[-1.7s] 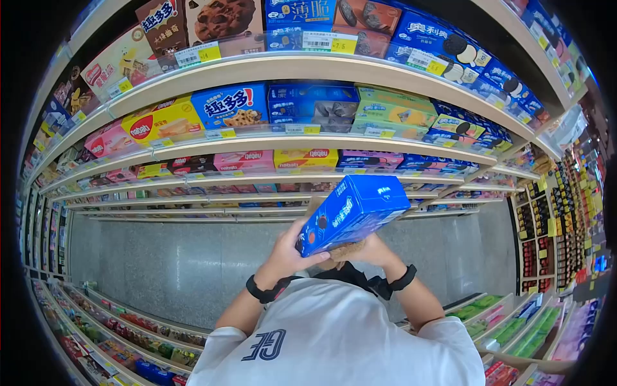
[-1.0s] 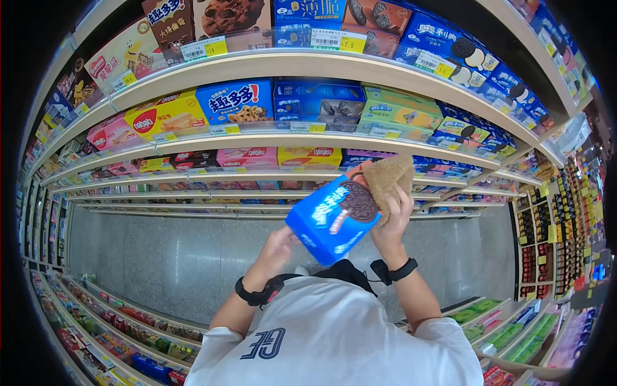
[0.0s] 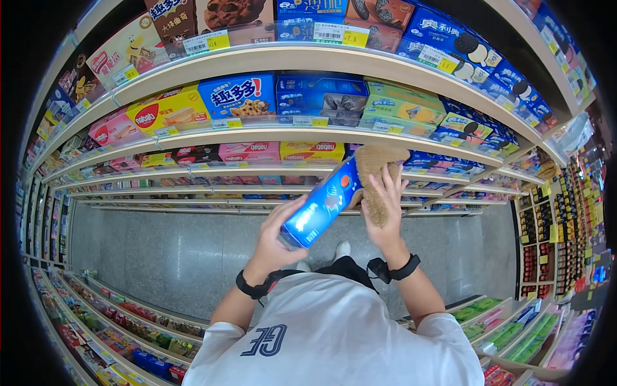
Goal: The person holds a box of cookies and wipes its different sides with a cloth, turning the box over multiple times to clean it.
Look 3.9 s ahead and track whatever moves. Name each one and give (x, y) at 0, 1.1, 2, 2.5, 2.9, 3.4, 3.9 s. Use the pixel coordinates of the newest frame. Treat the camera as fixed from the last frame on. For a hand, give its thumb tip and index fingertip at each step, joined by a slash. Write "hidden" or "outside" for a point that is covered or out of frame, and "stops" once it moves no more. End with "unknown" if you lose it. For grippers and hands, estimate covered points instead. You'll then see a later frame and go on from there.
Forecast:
blue Oreo cookie box: (326, 203) (327, 210) (351, 188) (399, 185) (413, 186) (409, 190) (399, 193)
brown cloth: (378, 176) (334, 203) (376, 205) (411, 217) (430, 210) (432, 203) (425, 201)
left hand: (306, 243)/(299, 199) (312, 246)/(307, 208) (332, 228)/(318, 195) (382, 240)/(361, 193) (404, 244)/(386, 197) (402, 243)/(387, 199) (392, 246)/(375, 203)
right hand: (362, 201)/(369, 174) (325, 240)/(319, 217) (360, 229)/(374, 205) (420, 200)/(411, 186) (433, 200)/(423, 184) (447, 185)/(434, 174) (438, 183)/(425, 173)

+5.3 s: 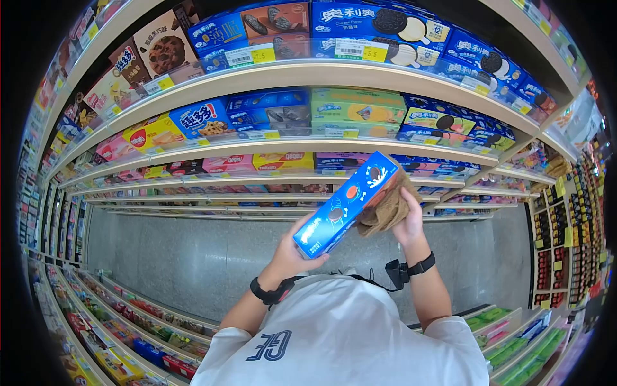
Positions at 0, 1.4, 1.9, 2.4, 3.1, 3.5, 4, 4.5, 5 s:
blue Oreo cookie box: (348, 205) (341, 216) (342, 218) (340, 219) (343, 221) (341, 220) stops
brown cloth: (388, 207) (409, 196) (405, 192) (392, 192) (389, 202) (393, 198) (390, 196) (399, 197) (398, 198)
left hand: (328, 257)/(315, 213) (306, 254)/(301, 218) (311, 254)/(306, 218) (311, 256)/(305, 216) (317, 261)/(313, 219) (315, 261)/(312, 218) (316, 259)/(311, 217) (314, 259)/(309, 219) (308, 255)/(304, 218)
right hand: (404, 188)/(392, 177) (415, 202)/(417, 181) (407, 201)/(419, 174) (382, 213)/(403, 170) (382, 205)/(396, 171) (384, 200)/(397, 175) (386, 194)/(399, 172) (397, 192)/(403, 177) (391, 203)/(401, 178)

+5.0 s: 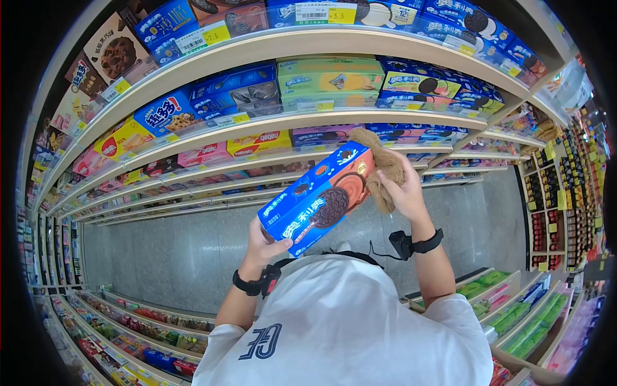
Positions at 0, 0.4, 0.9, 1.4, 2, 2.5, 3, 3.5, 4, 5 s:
blue Oreo cookie box: (319, 199) (319, 197) (314, 193) (311, 193) (315, 200) (313, 200) (313, 179) (329, 185) (323, 191) (321, 195)
brown cloth: (383, 170) (373, 179) (366, 181) (376, 177) (410, 173) (410, 170) (345, 188) (382, 159) (359, 165) (345, 176)
left hand: (292, 243)/(283, 203) (294, 240)/(284, 200) (286, 235)/(277, 199) (282, 235)/(273, 200) (256, 245)/(265, 206) (275, 245)/(270, 206) (308, 237)/(282, 193) (313, 240)/(299, 198) stops
right hand: (376, 177)/(384, 148) (365, 176)/(379, 151) (360, 177)/(375, 147) (376, 170)/(383, 152) (423, 172)/(425, 160) (428, 172)/(429, 162) (337, 220)/(341, 191) (383, 161)/(386, 136) (336, 201)/(332, 180) (333, 217)/(326, 168)

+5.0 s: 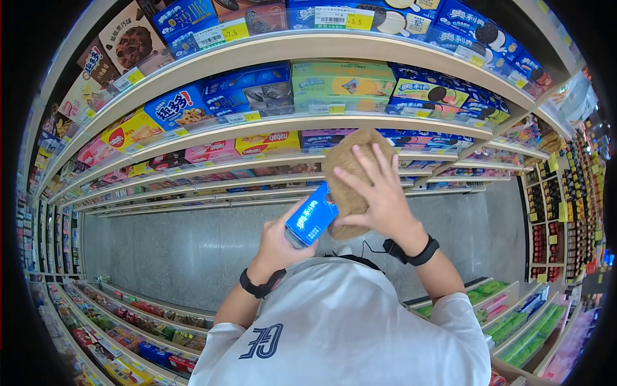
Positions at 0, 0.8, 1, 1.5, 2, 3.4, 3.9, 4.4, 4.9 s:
blue Oreo cookie box: (331, 196) (330, 199) (333, 188) (330, 167) (335, 171) (307, 193) (306, 193) (304, 198) (252, 205)
brown cloth: (356, 179) (372, 177) (372, 181) (334, 232) (340, 228) (351, 190) (346, 192) (347, 186) (341, 209)
left hand: (316, 240)/(307, 197) (314, 244)/(305, 204) (315, 240)/(303, 196) (318, 229)/(293, 183) (323, 237)/(298, 190) (322, 234)/(309, 200) (318, 234)/(308, 205) (314, 236)/(304, 202) (276, 239)/(271, 219)
right hand: (341, 219)/(338, 169) (361, 195)/(375, 147) (366, 178)/(385, 145) (337, 202)/(327, 189) (345, 198)/(335, 184) (337, 210)/(351, 157) (338, 203)/(337, 173) (340, 203)/(335, 173) (346, 234)/(340, 202)

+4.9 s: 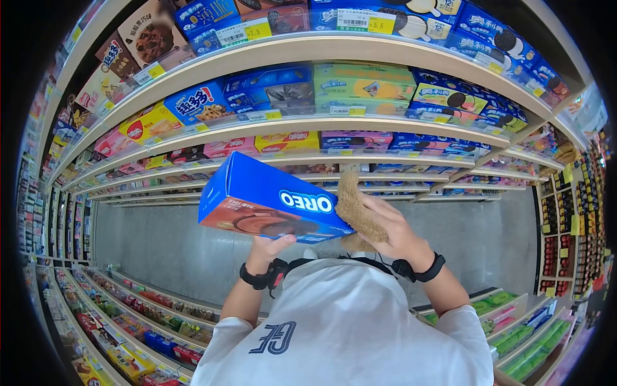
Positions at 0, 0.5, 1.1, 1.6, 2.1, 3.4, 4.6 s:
blue Oreo cookie box: (270, 203) (319, 207) (368, 182) (340, 193) (345, 201) (327, 241) (254, 219)
brown cloth: (358, 210) (366, 187) (373, 229) (406, 194) (404, 193) (359, 233) (266, 201)
left hand: (292, 237)/(288, 217) (332, 244)/(333, 211) (330, 237)/(314, 196) (292, 224)/(285, 192) (323, 236)/(298, 201) (321, 248)/(321, 224) (259, 228)/(249, 205)
right hand: (362, 236)/(357, 204) (347, 230)/(367, 168) (367, 214)/(378, 180) (404, 194)/(409, 171) (402, 191)/(406, 171) (359, 232)/(336, 193) (278, 232)/(272, 197)

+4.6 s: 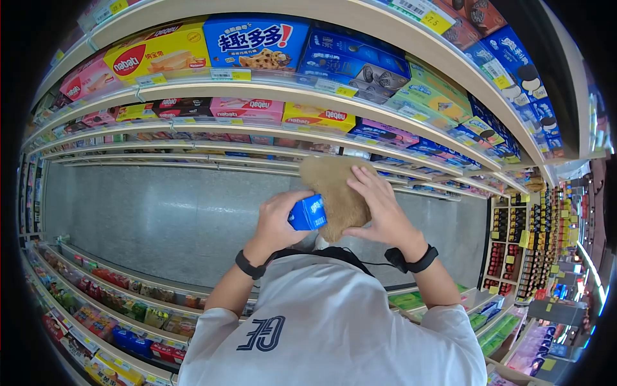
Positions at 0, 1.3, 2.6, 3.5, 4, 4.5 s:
blue Oreo cookie box: (313, 211) (422, 224) (427, 204) (417, 213) (404, 220) (404, 224)
brown cloth: (337, 193) (435, 216) (440, 204) (436, 199) (429, 220) (427, 219)
left hand: (316, 221)/(310, 194) (422, 249)/(419, 207) (419, 224)/(407, 189) (408, 228)/(400, 195) (407, 236)/(401, 200) (411, 236)/(404, 202)
right hand: (348, 229)/(349, 190) (429, 228)/(447, 203) (420, 226)/(446, 201) (429, 216)/(446, 190) (422, 236)/(436, 207) (422, 231)/(435, 206)

